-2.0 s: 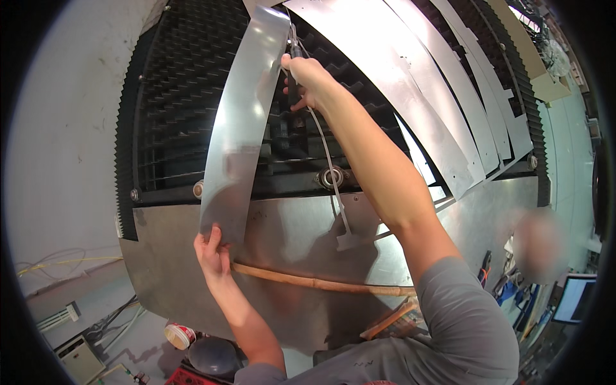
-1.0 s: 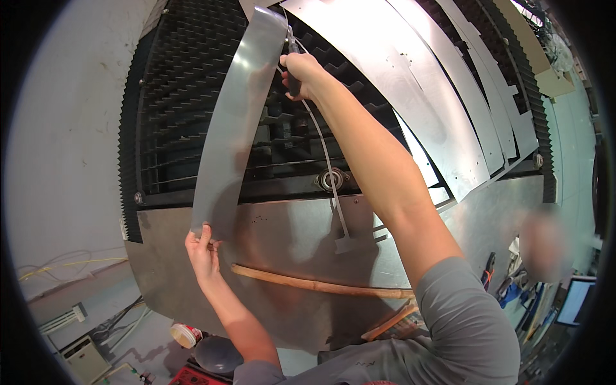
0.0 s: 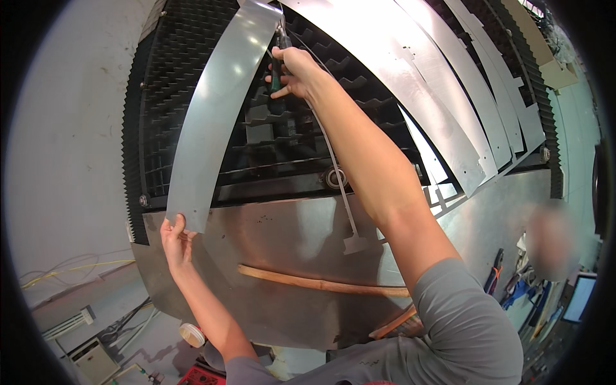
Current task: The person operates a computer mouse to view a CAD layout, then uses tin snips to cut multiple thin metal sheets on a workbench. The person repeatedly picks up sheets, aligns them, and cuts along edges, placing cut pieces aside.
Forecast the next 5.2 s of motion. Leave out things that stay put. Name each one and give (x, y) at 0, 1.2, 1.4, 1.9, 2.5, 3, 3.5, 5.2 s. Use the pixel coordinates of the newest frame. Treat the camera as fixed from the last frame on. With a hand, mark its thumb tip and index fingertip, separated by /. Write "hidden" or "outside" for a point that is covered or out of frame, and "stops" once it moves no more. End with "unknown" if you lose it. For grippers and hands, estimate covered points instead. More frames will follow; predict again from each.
dark-handled tin snips: (281, 50) (276, 49) (274, 49) (278, 44) (277, 46) (314, 95) (365, 178) (444, 288)
long notched metal strip: (214, 106) (224, 112) (224, 110) (236, 115) (237, 113) (233, 114) (282, 115) (282, 115)
left hand: (178, 214)/(181, 208) (205, 234)/(204, 224) (203, 235)/(203, 225) (211, 237)/(211, 229) (210, 237)/(209, 228) (203, 235)/(203, 226) (263, 233)/(255, 220) (355, 322)/(352, 315)
right hand: (271, 50)/(270, 56) (270, 43)/(265, 56) (274, 43)/(264, 56) (280, 39)/(256, 42) (289, 42)/(255, 43) (282, 37)/(254, 45) (351, 212)/(347, 200) (427, 301)/(427, 287)

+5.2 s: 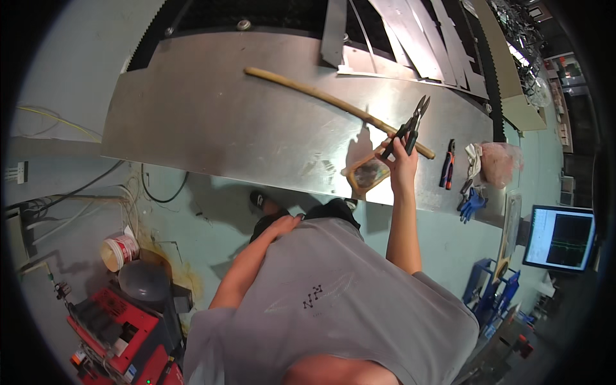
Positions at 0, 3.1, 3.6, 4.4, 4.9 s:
dark-handled tin snips: (410, 128) (368, 18) (342, 19) (290, 61) (236, 123)
long notched metal strip: (334, 29) (350, 3) outside (270, 19) (256, 40)
cut-out metal sheet skeleton: (457, 48) (457, 48) outside outside outside
right hand: (396, 139)/(395, 132) (356, 33)/(354, 30) (316, 28)/(311, 29) (244, 89)/(249, 74) (219, 151)/(228, 134)

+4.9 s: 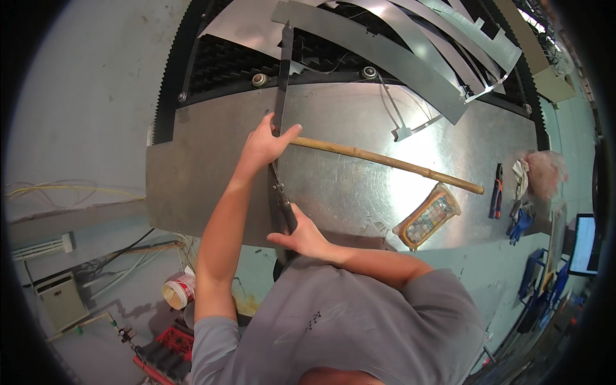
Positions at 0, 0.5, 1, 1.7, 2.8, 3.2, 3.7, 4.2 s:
dark-handled tin snips: (283, 200) (305, 138) (281, 99) (270, 91) (277, 92) (278, 93) (277, 106) (371, 185)
long notched metal strip: (280, 111) (249, 126) (228, 125) (230, 136) (228, 126) (222, 99) (218, 89) (267, 171)
left hand: (289, 130)/(272, 120) (236, 127)/(236, 128) (216, 115)/(221, 118) (221, 119)/(227, 122) (220, 114)/(225, 120) (214, 105)/(207, 100) (185, 117)/(184, 108) (215, 184)/(210, 192)
right hand: (273, 234)/(278, 211) (298, 164)/(298, 160) (270, 117)/(272, 119) (254, 111)/(256, 108) (270, 99)/(262, 96) (264, 111)/(268, 111) (268, 120)/(266, 120) (355, 200)/(353, 194)

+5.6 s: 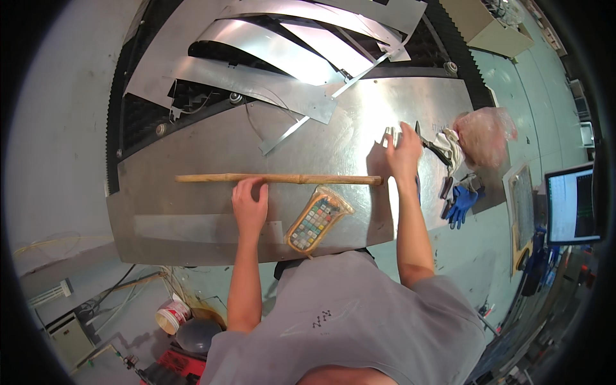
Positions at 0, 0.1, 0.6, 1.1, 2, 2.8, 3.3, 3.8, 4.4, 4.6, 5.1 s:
long metal strip: (269, 46) (269, 46) (251, 38) outside (177, 213) (188, 227) stops
long metal strip: (255, 82) (255, 82) (255, 82) (255, 82) (255, 82) (234, 61) (221, 41) (145, 177) (176, 223) stops
long metal strip: (327, 46) (327, 46) (327, 46) (327, 46) (327, 46) (327, 46) (327, 46) (327, 46) (327, 46) (322, 40) (301, 28)
cut-out metal sheet skeleton: (183, 34) (183, 34) (162, 44) (156, 52) (169, 48) stops
left hand: (265, 187)/(260, 179) (270, 171)/(262, 162) (281, 148)/(275, 142) (275, 127)/(270, 119) (210, 254)/(203, 251) (197, 233)/(191, 229) (187, 228)/(182, 224) (164, 254)/(158, 251) (199, 232)/(186, 227) (193, 222)/(182, 215) (197, 220)/(188, 212)
right hand: (390, 137)/(401, 123) (365, 119)/(370, 106) (272, 41)/(281, 42) outside (216, 204)/(220, 196) (279, 62)/(298, 48) (254, 26)/(267, 21) (192, 145)/(201, 152) (293, 98)/(299, 85) (334, 54)/(353, 47) (340, 37)/(359, 44)

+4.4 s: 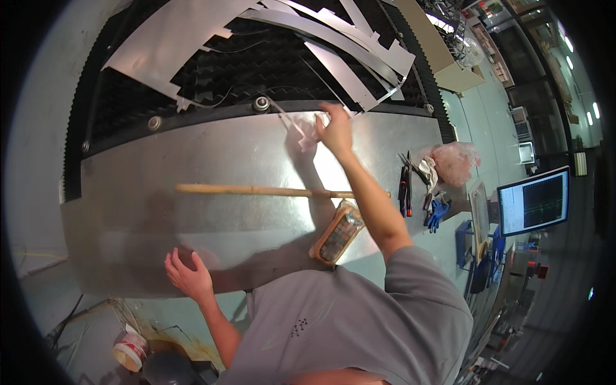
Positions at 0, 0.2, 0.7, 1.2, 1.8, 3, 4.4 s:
long metal strip: (339, 73) (334, 68) (325, 53) (369, 113) (187, 240) (185, 258) hidden
long metal strip: (332, 41) (332, 41) (332, 41) (332, 41) (332, 41) (328, 11) (175, 250)
left hand: (193, 255)/(175, 249) (189, 243)/(174, 234) (197, 240)/(184, 230) (184, 243)/(175, 234) (182, 263)/(158, 254) (227, 275)/(192, 261) (186, 275)/(170, 273)
right hand: (315, 117)/(321, 107) (344, 83)/(358, 80) (358, 71)/(367, 80) (425, 175)/(427, 163) (269, 232)/(271, 205) (372, 33)/(371, 31) (239, 275)/(220, 251)

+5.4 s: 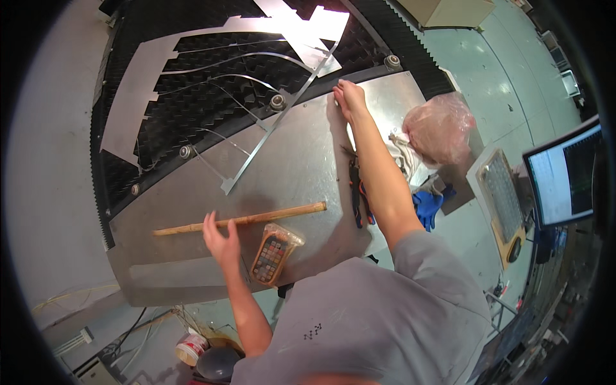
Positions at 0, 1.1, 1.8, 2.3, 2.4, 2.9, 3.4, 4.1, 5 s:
dark-handled tin snips: (361, 166) (361, 166) (361, 166) (361, 166) (361, 166) (361, 166) (361, 166) (361, 166) (357, 268)
long metal strip: (296, 29) (296, 29) (350, 79) (378, 147) (378, 188) (128, 221) (173, 268) (200, 261) (197, 270)
left hand: (228, 224)/(210, 214) (282, 212)/(278, 202) (228, 297)/(226, 291) (223, 274)/(219, 268) (218, 274)/(216, 267) (224, 275)/(223, 266) (189, 290)/(188, 285) (200, 281)/(189, 251) (132, 174)/(134, 170)
right hand: (337, 80)/(337, 79) (498, 186)/(499, 170) (358, 118)/(381, 88) (403, 196)/(421, 174) (403, 235)/(434, 221) (212, 291)/(184, 260) (210, 277)/(198, 254) (336, 202)/(360, 185) (369, 264)/(380, 259)

